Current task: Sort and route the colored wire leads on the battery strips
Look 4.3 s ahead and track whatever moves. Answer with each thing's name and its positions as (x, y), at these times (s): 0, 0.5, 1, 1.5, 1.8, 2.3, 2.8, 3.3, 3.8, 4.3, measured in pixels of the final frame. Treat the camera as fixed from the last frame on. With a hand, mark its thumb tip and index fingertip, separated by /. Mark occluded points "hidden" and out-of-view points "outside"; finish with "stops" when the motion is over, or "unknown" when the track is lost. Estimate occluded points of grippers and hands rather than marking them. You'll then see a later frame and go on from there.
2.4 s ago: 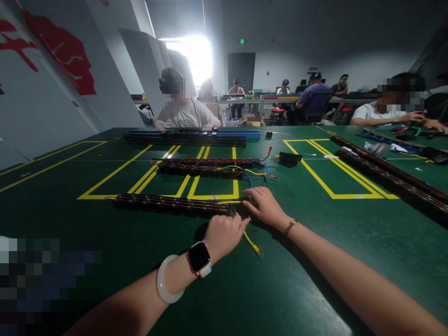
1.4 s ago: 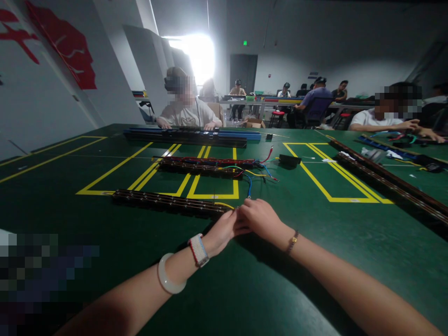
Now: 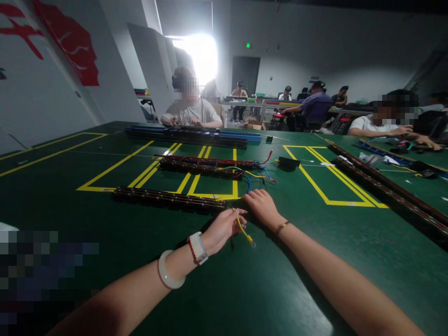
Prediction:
left hand: (239, 211)/(246, 213) (235, 215)/(230, 222) (244, 219)/(235, 226) (244, 214)/(241, 228) (239, 209)/(247, 216) (237, 211)/(239, 215) (238, 209)/(245, 215) (238, 210)/(245, 215) (236, 214)/(230, 222) (253, 251)/(242, 247)
right hand: (247, 203)/(247, 202) (246, 200)/(246, 201) (243, 202)/(241, 194) (242, 211)/(242, 208) (245, 209)/(246, 211) (238, 220)/(239, 218) (250, 208)/(251, 212) (248, 201)/(248, 202) (248, 202)/(246, 202) (221, 213)/(224, 197)

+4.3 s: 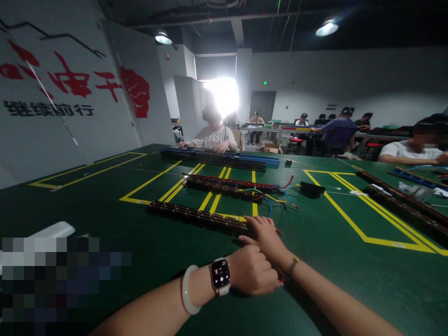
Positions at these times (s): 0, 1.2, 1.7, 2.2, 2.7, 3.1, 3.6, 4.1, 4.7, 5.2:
short dark battery strip with yellow leads: (201, 218) (221, 196) stops
long dark battery strip with red and blue leads: (420, 219) (420, 219) outside outside outside (283, 207) (188, 214) (180, 214) stops
left hand: (280, 286)/(266, 280) (276, 273)/(268, 276) (277, 273)/(268, 275) (277, 275)/(268, 276) (279, 281)/(268, 280) (287, 319)/(271, 308) outside/(270, 322) (291, 312)/(274, 310) (277, 253)/(283, 259) (271, 245)/(275, 247)
right hand: (242, 236)/(246, 219) (406, 236)/(415, 231) outside outside outside (317, 222)/(322, 216) (212, 223)/(217, 217) (258, 220)/(255, 211) (273, 247)/(275, 243) (269, 255)/(265, 252)

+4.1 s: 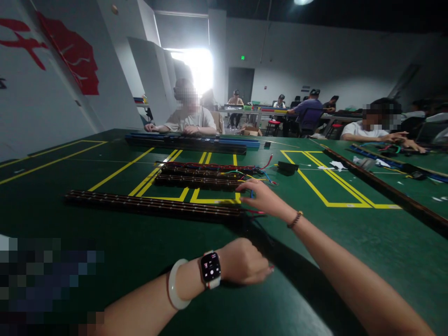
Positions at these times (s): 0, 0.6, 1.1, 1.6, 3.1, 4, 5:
left hand: (270, 274)/(256, 274) (258, 227)/(263, 232) (252, 222)/(256, 223) (248, 221)/(255, 227) (251, 227)/(247, 246) (255, 219)/(249, 252) (251, 221)/(254, 228)
right hand: (240, 201)/(236, 193) (255, 223)/(256, 220) (251, 231)/(247, 228) (254, 232)/(254, 227) (255, 219)/(255, 217) (250, 239)/(249, 220) (252, 236)/(255, 224)

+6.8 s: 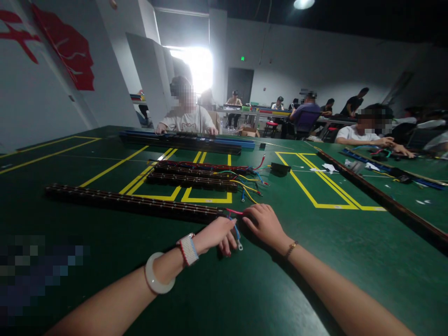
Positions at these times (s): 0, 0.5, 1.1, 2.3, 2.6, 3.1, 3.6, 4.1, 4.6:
left hand: (240, 219)/(238, 237) (239, 217)/(241, 227) (241, 218)/(245, 227) (239, 220)/(241, 232) (236, 227)/(233, 241) (240, 216)/(234, 241) (240, 216)/(245, 226) stops
right hand: (244, 220)/(244, 214) (242, 223)/(245, 221) (242, 234)/(241, 229) (247, 217)/(253, 221) (247, 217)/(253, 219) (237, 236)/(240, 216) (243, 224)/(241, 225) (240, 235)/(239, 226) (247, 222)/(254, 228)

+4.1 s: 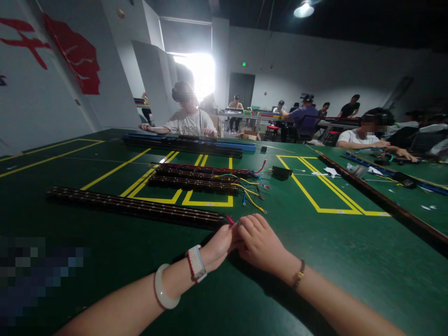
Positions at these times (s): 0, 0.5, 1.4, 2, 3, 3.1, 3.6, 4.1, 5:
left hand: (243, 223)/(244, 230) (240, 222)/(245, 232) (241, 225)/(238, 240) (243, 218)/(241, 237) (244, 225)/(243, 229) (244, 224)/(245, 229) (240, 223)/(246, 230) (241, 226)/(240, 238) (244, 225)/(239, 251)
right hand: (240, 240)/(240, 230) (248, 227)/(255, 232) (247, 221)/(253, 224) (241, 237)/(244, 216) (242, 242)/(242, 230) (243, 236)/(247, 231) (248, 222)/(255, 227) (247, 221)/(251, 223) (243, 234)/(247, 226)

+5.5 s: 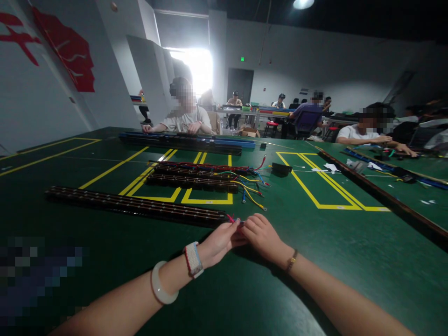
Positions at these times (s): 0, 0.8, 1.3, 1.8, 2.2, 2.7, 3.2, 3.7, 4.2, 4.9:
left hand: (243, 222)/(245, 229) (241, 220)/(245, 228) (241, 223)/(244, 230) (242, 225)/(238, 239) (240, 222)/(238, 247) (244, 222)/(248, 231) (243, 223)/(246, 230) (243, 219)/(248, 231) (242, 222)/(245, 238) (240, 219)/(249, 232)
right hand: (244, 231)/(243, 233) (248, 225)/(254, 231) (248, 219)/(253, 223) (250, 218)/(252, 219) (241, 237)/(243, 219) (246, 228)/(245, 230) (248, 243)/(246, 234) (248, 223)/(255, 228) (249, 217)/(254, 220) (245, 234)/(248, 224)

